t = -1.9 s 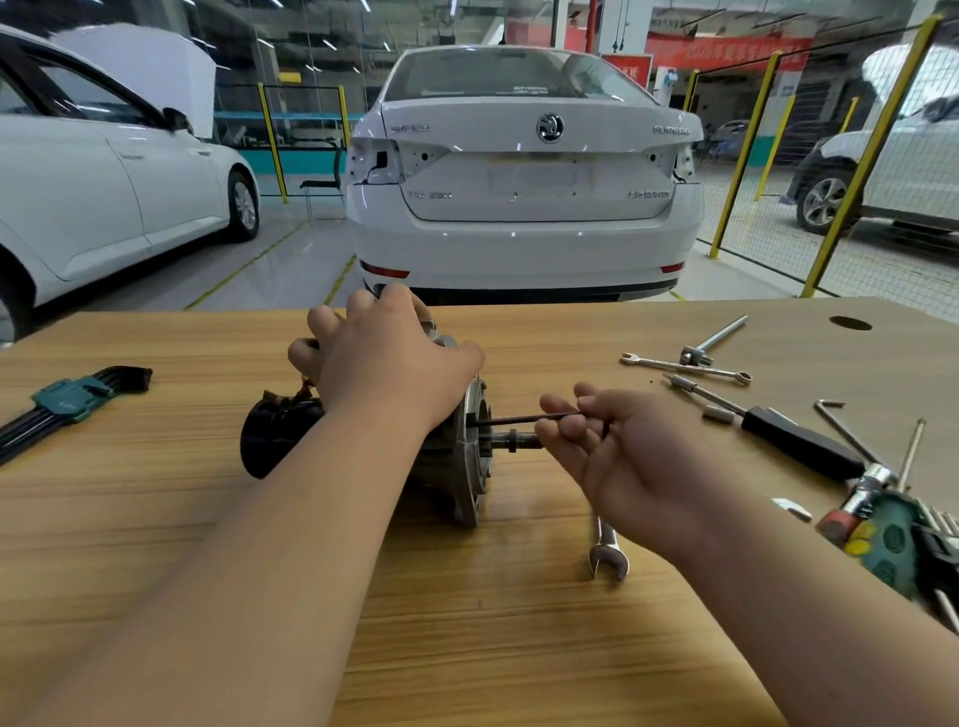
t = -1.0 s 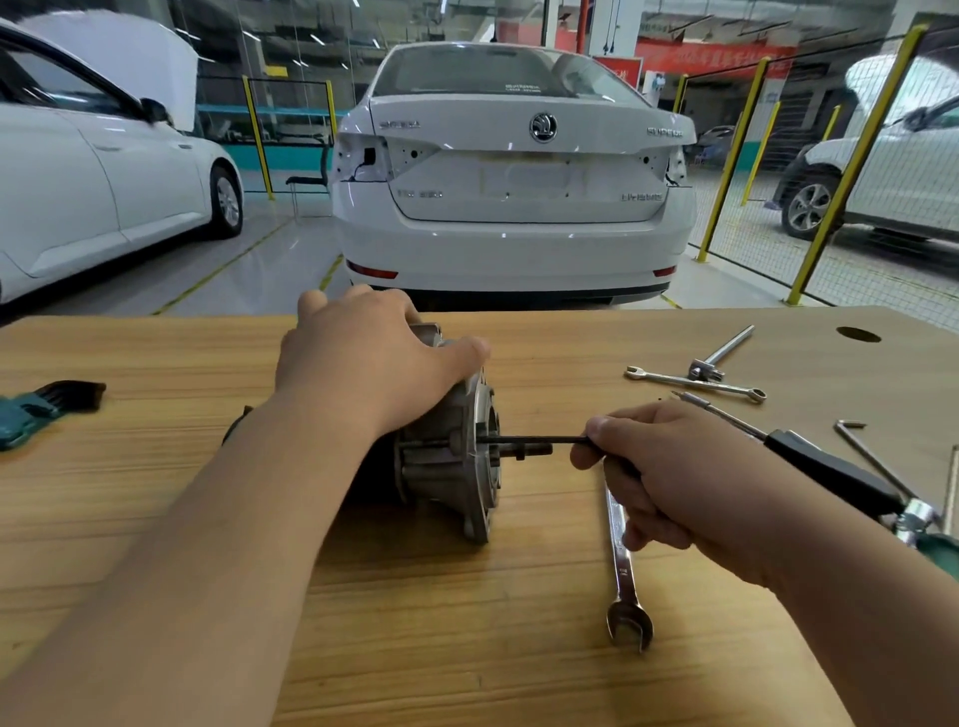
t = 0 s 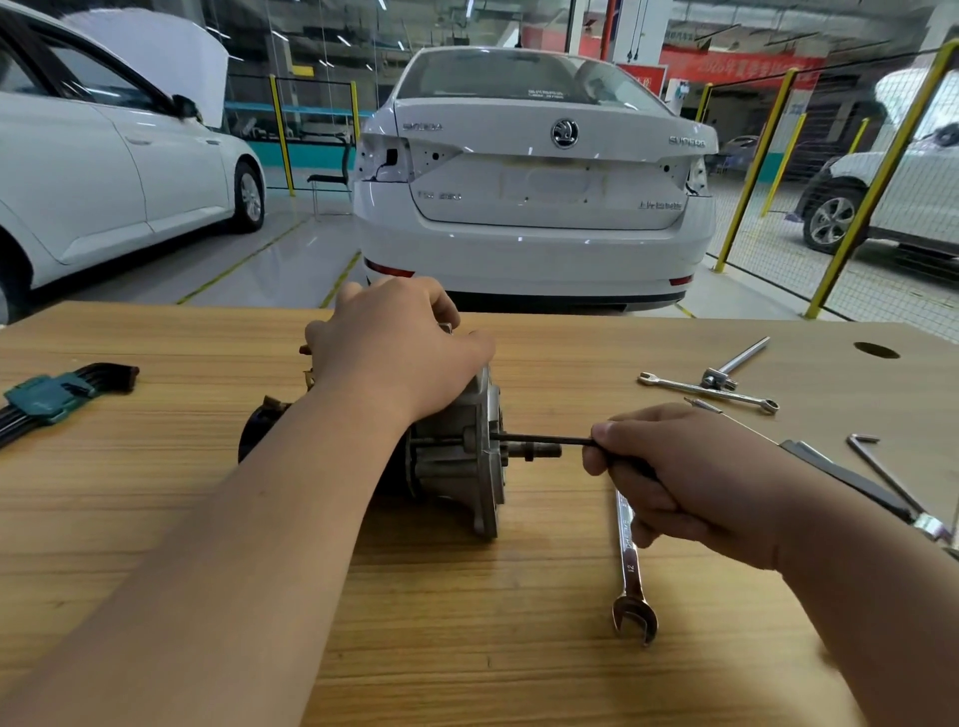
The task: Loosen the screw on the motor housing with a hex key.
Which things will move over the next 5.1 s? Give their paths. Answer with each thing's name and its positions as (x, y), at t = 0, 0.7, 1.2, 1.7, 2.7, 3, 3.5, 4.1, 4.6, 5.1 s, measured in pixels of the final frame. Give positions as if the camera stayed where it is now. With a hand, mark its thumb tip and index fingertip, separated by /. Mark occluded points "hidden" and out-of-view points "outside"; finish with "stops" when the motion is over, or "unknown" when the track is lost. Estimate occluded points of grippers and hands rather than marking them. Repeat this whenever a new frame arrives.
black L-shaped hex key: (563, 441) (561, 441) (552, 447) (529, 419) (546, 423) (546, 417) (546, 414) (548, 413) (552, 434) (544, 428)
black starter motor body: (333, 442) (324, 433) (315, 430) (315, 428) (321, 434) (320, 434) (317, 434) (308, 428) (317, 424) (316, 424)
gray metal motor housing: (462, 444) (472, 414) (471, 418) (471, 412) (471, 414) (470, 412) (469, 413) (445, 407) (454, 409) (476, 437)
left hand: (483, 326)/(459, 312) (525, 461)/(447, 284) (507, 446)/(470, 335) (524, 465)/(478, 330) (512, 443)/(462, 346) (527, 435)/(461, 342) (521, 429)/(463, 330) (484, 452)/(379, 286) (493, 450)/(441, 308) (507, 357)/(429, 291)
right hand: (587, 428)/(582, 477) (581, 425)/(573, 475) (553, 439)/(543, 470) (547, 414)/(547, 430) (562, 411)/(549, 411) (577, 381)/(534, 401) (586, 407)/(554, 398) (579, 388)/(559, 444) (574, 431)/(580, 460) (566, 419)/(558, 456)

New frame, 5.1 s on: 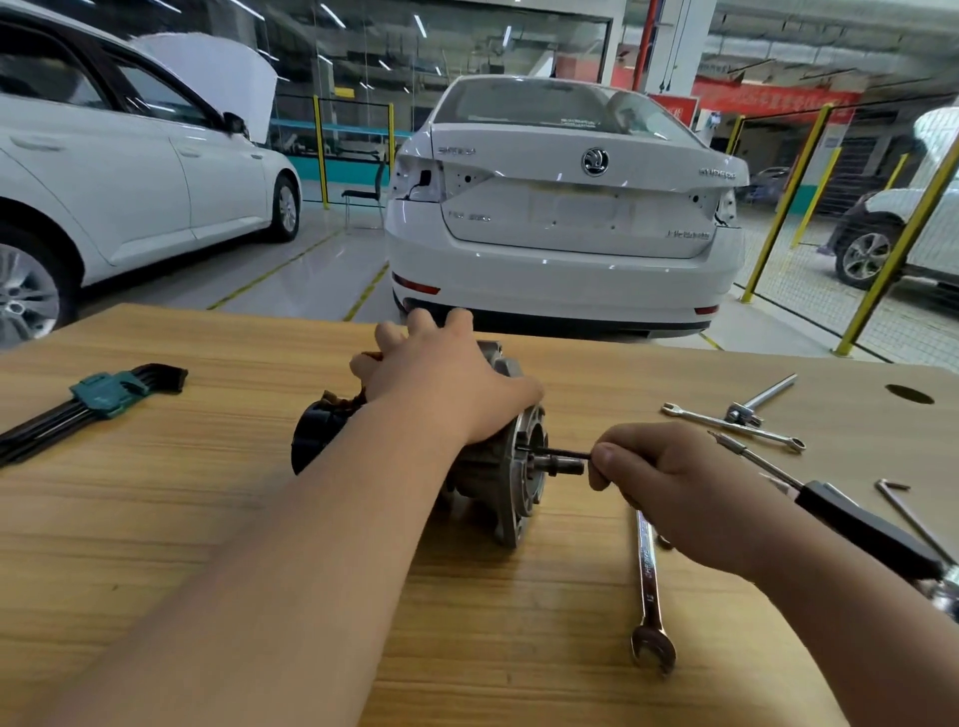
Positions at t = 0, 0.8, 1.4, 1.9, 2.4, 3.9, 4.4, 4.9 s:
black L-shaped hex key: (571, 454) (569, 471) (549, 463) (543, 464) (556, 465) (582, 387) (569, 383) (560, 403)
black starter motor body: (352, 435) (346, 438) (355, 440) (353, 439) (356, 437) (439, 449) (433, 449) (380, 451)
gray metal motor housing: (502, 457) (488, 463) (490, 437) (482, 433) (486, 426) (532, 449) (523, 450) (504, 442)
left hand: (537, 382)/(464, 314) (519, 369)/(458, 330) (538, 475)/(449, 333) (524, 500)/(432, 325) (518, 455)/(394, 352) (438, 413)/(362, 369) (431, 413)/(346, 370) (581, 492)/(422, 369)
right hand: (593, 446)/(583, 482) (559, 460)/(565, 467) (553, 437)/(544, 455) (552, 444)/(551, 463) (570, 449)/(578, 480) (602, 397)/(582, 415) (591, 403)/(578, 418) (572, 412)/(549, 432)

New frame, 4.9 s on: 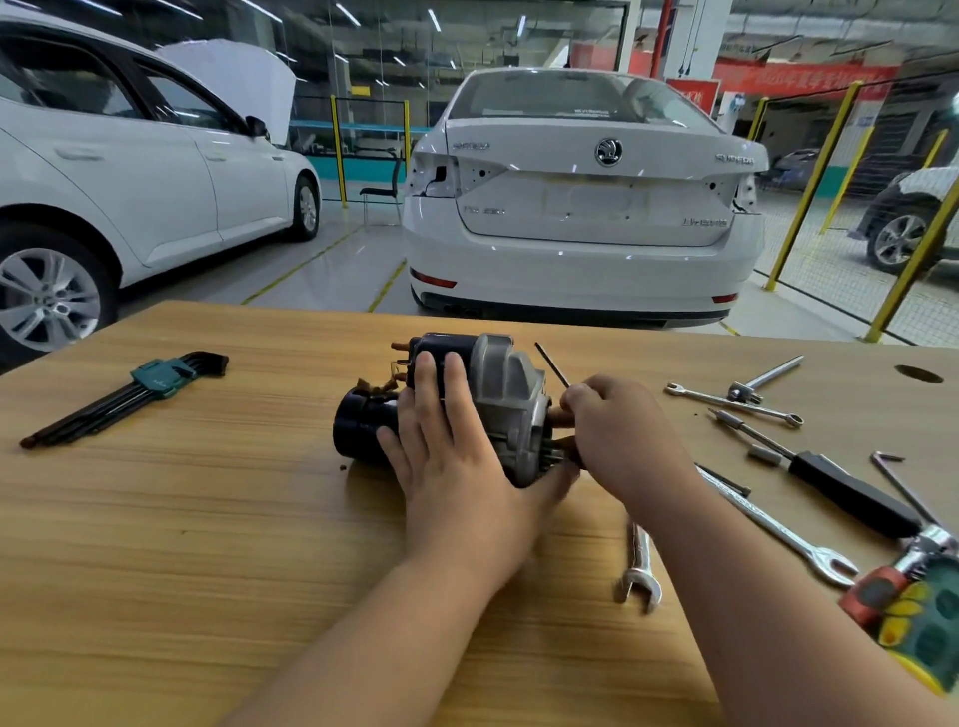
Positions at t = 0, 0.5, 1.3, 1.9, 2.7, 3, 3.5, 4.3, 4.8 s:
black L-shaped hex key: (562, 378) (583, 399) (565, 382) (555, 392) (557, 397) (553, 393) (560, 397) (558, 400) (528, 441)
left hand: (579, 452)/(437, 344) (539, 437)/(418, 361) (558, 442)/(419, 348) (552, 443)/(422, 348) (547, 443)/(424, 348) (547, 447)/(426, 348) (549, 452)/(429, 348) (547, 458)/(435, 346) (546, 460)/(445, 347)
right hand: (573, 385)/(552, 404) (579, 387)/(562, 409) (558, 376)/(542, 394) (535, 408)/(525, 444) (541, 416)/(533, 464) (538, 413)/(533, 464) (528, 451)/(529, 467) (523, 444)/(524, 463) (522, 428)/(524, 449)

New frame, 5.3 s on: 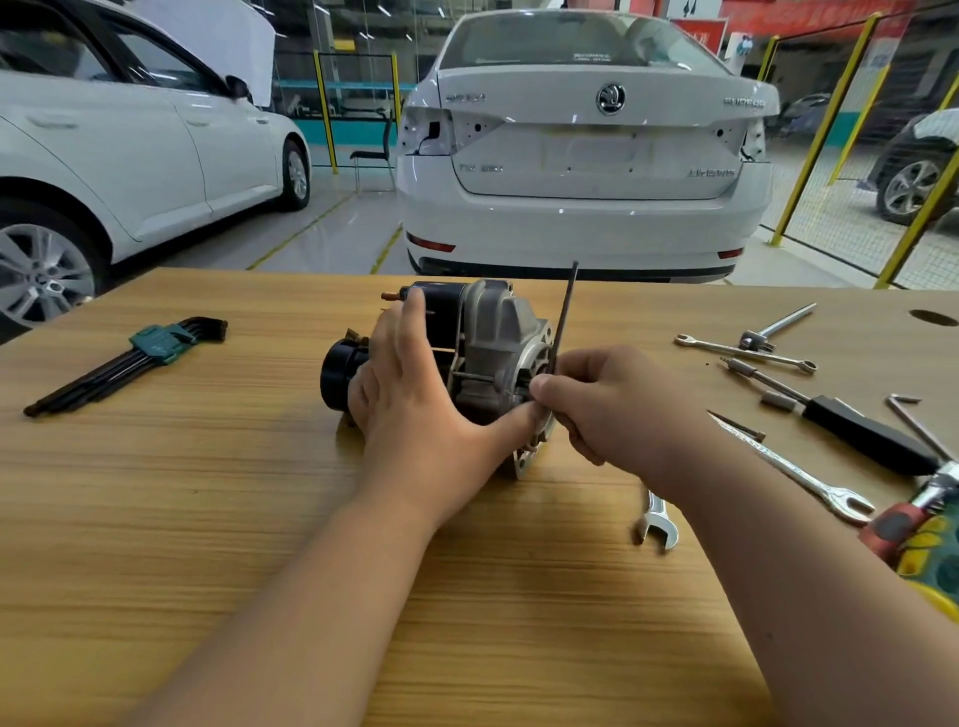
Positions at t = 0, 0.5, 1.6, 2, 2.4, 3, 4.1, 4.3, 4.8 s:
black L-shaped hex key: (562, 322) (538, 350) (569, 353) (556, 341) (560, 347) (564, 335) (615, 306) (626, 292) (612, 297)
black starter motor body: (390, 366) (394, 362) (398, 364) (400, 363) (400, 364) (398, 364) (474, 399) (478, 400) (496, 404)
gray metal motor housing: (503, 364) (501, 365) (507, 365) (508, 365) (508, 366) (507, 366) (582, 377) (580, 373) (595, 385)
left hand: (553, 404)/(419, 278) (542, 407)/(399, 298) (535, 414)/(468, 364) (536, 414)/(468, 361) (532, 411)/(464, 358) (532, 414)/(463, 346) (479, 326)/(462, 348) (486, 344)/(466, 353) (507, 360)/(477, 347)
right hand: (527, 379)/(541, 418) (528, 378)/(540, 399) (519, 373)/(524, 396) (519, 375)/(521, 405) (522, 378)/(522, 408) (554, 357)/(552, 366) (619, 306)/(599, 319) (617, 293)/(597, 300) (619, 293)/(605, 317)

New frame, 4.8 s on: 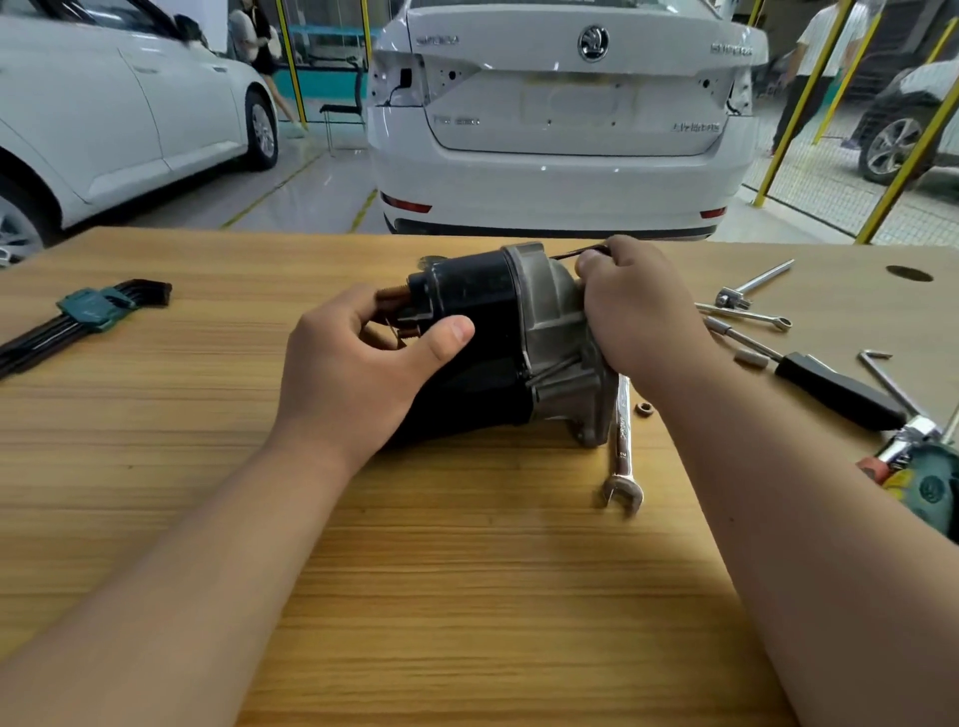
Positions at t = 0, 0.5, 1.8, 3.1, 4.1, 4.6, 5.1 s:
black L-shaped hex key: (581, 250) (577, 252) (613, 301) hidden hidden (682, 271) (643, 269)
black starter motor body: (457, 367) (455, 375) (427, 397) (449, 407) (447, 404) (450, 406) (428, 412)
gray metal motor housing: (562, 345) (554, 348) (544, 361) (557, 354) (555, 360) (560, 366) (630, 352)
long dark screw: (554, 369) (545, 369) (537, 366) (592, 342) (683, 406) (660, 429) (660, 429)
left hand: (463, 318)/(433, 305) (534, 277)/(494, 212) (518, 379)/(543, 236) (546, 350)/(528, 240) (536, 349)/(526, 224) (540, 353)/(539, 223) (494, 298)/(486, 262)
right hand: (589, 245)/(575, 272) (589, 249)/(568, 276) (583, 333)/(579, 317) (602, 346)/(599, 323) (703, 358)/(688, 335) (623, 322)/(631, 281) (617, 356)/(599, 282)

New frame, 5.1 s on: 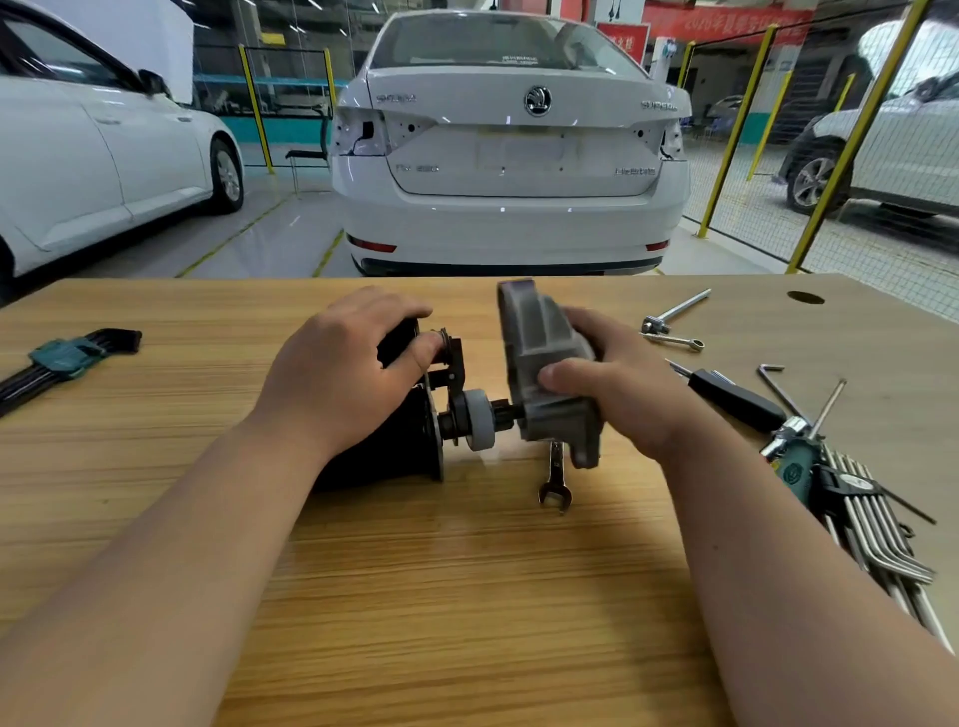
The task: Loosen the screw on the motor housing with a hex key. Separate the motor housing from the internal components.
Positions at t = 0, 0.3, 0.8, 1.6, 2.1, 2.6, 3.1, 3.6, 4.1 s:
black L-shaped hex key: (551, 307) (520, 308) (450, 311) hidden hidden hidden hidden hidden hidden
black starter motor body: (382, 435) (342, 443) (330, 447) (325, 450) (305, 412) stops
gray metal motor housing: (548, 375) (598, 347) (599, 362) (477, 361) stops
left hand: (434, 334)/(428, 304) (384, 335)/(386, 318) (367, 337)/(370, 319) (364, 345)/(364, 320) (227, 384)/(230, 361) (311, 434)/(241, 387) (312, 441)/(263, 387) (232, 359)/(240, 357) (296, 414)/(228, 336)
right hand: (537, 378)/(526, 318) (605, 342)/(576, 323) (651, 332)/(504, 304) (517, 283)/(507, 288) (580, 419)/(568, 412) (581, 422)/(593, 439) (581, 399)/(588, 431) (517, 422)/(517, 432) (509, 428)/(506, 442)

